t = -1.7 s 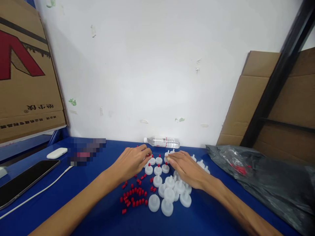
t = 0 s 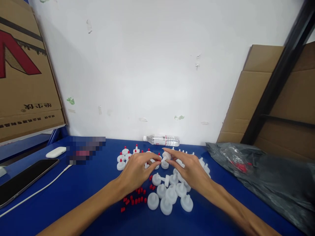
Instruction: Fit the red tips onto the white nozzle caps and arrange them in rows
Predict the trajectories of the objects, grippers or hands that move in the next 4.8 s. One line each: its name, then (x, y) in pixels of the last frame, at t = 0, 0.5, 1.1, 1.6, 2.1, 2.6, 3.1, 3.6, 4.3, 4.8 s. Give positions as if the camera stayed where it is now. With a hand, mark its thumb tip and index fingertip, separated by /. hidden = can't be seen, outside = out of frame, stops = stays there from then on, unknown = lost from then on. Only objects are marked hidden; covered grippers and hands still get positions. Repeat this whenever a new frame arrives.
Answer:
white nozzle cap: (166, 157) (167, 156) (165, 156) (165, 154) (139, 162) (138, 168) (139, 167) (139, 167) (139, 167) hidden
small red tip: (160, 160) (159, 158) (161, 162) (160, 156) (153, 158) (146, 160) (140, 162) (140, 162) (140, 162) hidden
white nozzle cap: hidden hidden hidden hidden hidden (167, 153) (167, 144) (160, 149) (157, 150) (154, 155)
small red tip: hidden hidden hidden hidden hidden hidden (135, 174) (147, 150) (150, 149) (150, 153)
left hand: (159, 162)/(162, 161) (158, 160)/(160, 159) (159, 162)/(157, 171) (160, 158)/(160, 167) (141, 154)/(133, 162) (140, 164)/(137, 165) (131, 175)/(135, 177) (147, 151)/(148, 153) (152, 148)/(152, 153) (152, 150)/(148, 163)
right hand: (169, 162)/(163, 149) (168, 161)/(165, 152) (168, 162)/(164, 153) (167, 162)/(163, 152) (173, 152)/(169, 151) (165, 150)/(171, 159) (166, 146)/(161, 144) (159, 154)/(154, 144) (157, 154)/(155, 147) (157, 157)/(153, 157)

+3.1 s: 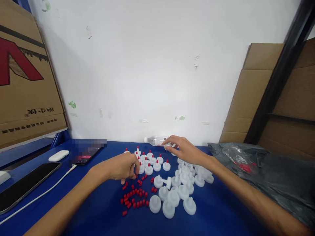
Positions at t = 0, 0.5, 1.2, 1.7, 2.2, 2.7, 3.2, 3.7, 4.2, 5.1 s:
white nozzle cap: (168, 146) (160, 151) (158, 152) (155, 157) (162, 157) (168, 156) stops
small red tip: (136, 176) (148, 152) (151, 151) (151, 155) (160, 153) (168, 151) stops
white nozzle cap: hidden hidden hidden hidden hidden (175, 152) (169, 145) (160, 155) (159, 158) (159, 153)
left hand: (133, 177)/(136, 180) (148, 153)/(149, 155) (152, 150)/(153, 155) (153, 152)/(149, 165) (148, 168)/(145, 174) (143, 173)/(143, 179) (149, 159)/(149, 160) (150, 159)/(150, 159) (150, 162)/(148, 164) (151, 154)/(149, 166)
right hand: (167, 147)/(162, 146) (160, 156)/(155, 145) (158, 156)/(155, 148) (158, 159)/(154, 159) (168, 143)/(168, 150) (171, 146)/(177, 155) (166, 148)/(164, 146) (159, 162)/(153, 147) (157, 166)/(152, 153) (155, 160)/(158, 149)

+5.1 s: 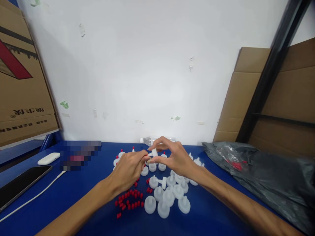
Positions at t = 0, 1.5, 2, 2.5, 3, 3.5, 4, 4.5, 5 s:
white nozzle cap: hidden hidden (179, 155) (167, 146) (165, 149) (158, 156) (158, 155) (156, 157) (170, 148)
small red tip: hidden hidden (152, 161) (152, 161) (151, 159) (152, 158) (152, 157) (151, 158) (168, 144)
left hand: (146, 155)/(144, 167) (145, 167)/(145, 172) (148, 165)/(150, 167) (149, 166)/(151, 169) (148, 162)/(152, 164) (151, 158)/(153, 155) (151, 158)/(154, 154) (150, 155)/(149, 167) (149, 174)/(152, 172)
right hand: (150, 161)/(154, 150) (179, 154)/(181, 153) (182, 159)/(177, 154) (167, 147)/(165, 147) (164, 152)/(162, 147) (154, 164)/(156, 154) (154, 164)/(156, 153) (152, 165)/(155, 155) (167, 147)/(168, 146)

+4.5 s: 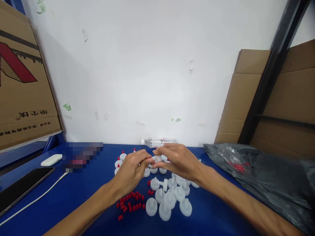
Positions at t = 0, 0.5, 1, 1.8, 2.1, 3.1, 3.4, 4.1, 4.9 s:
white nozzle cap: (157, 159) (170, 149) (170, 159) stops
small red tip: (152, 159) (169, 146) (170, 155) stops
white nozzle cap: hidden hidden hidden hidden hidden (175, 140) (169, 152) (166, 167) (163, 170)
small red tip: hidden hidden (149, 180) (153, 164) (154, 162) hidden hidden (161, 162) (158, 169)
left hand: (151, 156)/(149, 168) (149, 175)/(153, 174) (147, 182)/(149, 184) (148, 170)/(150, 174) (151, 165)/(154, 167) (145, 162)/(158, 159) (149, 160)/(156, 151) (152, 165)/(163, 162) (157, 168)/(155, 182)
right hand: (153, 166)/(155, 156) (167, 148)/(169, 147) (171, 152)/(172, 155) (170, 152)/(181, 159) (174, 154)/(180, 156) (175, 143)/(171, 137) (166, 157)/(163, 149) (166, 173)/(164, 164) (163, 178)/(167, 175)

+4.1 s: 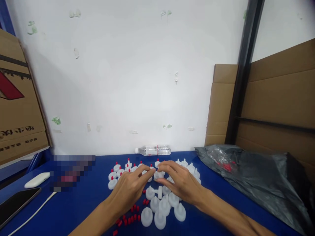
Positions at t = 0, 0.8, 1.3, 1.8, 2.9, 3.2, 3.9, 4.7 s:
white nozzle cap: (159, 174) (156, 178) (156, 178) (143, 156) (124, 159) (124, 163) (122, 165) hidden
small red tip: (155, 170) (151, 178) (150, 181) (138, 157) hidden hidden hidden hidden
left hand: (146, 174)/(156, 169) (151, 177)/(150, 190) (154, 179)/(150, 195) (139, 157)/(141, 158) (122, 157)/(123, 161) (121, 160)/(123, 162) (120, 160)/(123, 162) (134, 166)/(133, 172)
right hand: (159, 181)/(157, 171) (157, 186)/(160, 182) (159, 190)/(159, 189) (160, 178)/(158, 169) (170, 165)/(164, 163) (173, 159)/(168, 157) (174, 155)/(176, 162) (171, 162)/(171, 160)

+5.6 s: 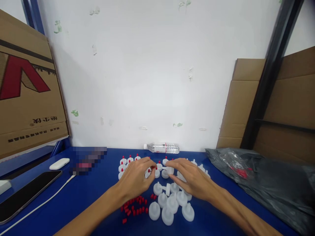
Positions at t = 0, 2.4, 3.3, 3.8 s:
white nozzle cap: (169, 170) hidden (114, 167) (114, 167)
small red tip: (156, 168) hidden (114, 162) (114, 162)
white nozzle cap: hidden hidden (170, 168) (166, 173)
left hand: (154, 169)/(158, 170) (131, 158)/(125, 167) (153, 171)/(158, 172) (161, 171)/(164, 170)
right hand: (171, 176)/(165, 166) (182, 156)/(183, 160) (170, 171)/(166, 165) (168, 178)/(164, 170)

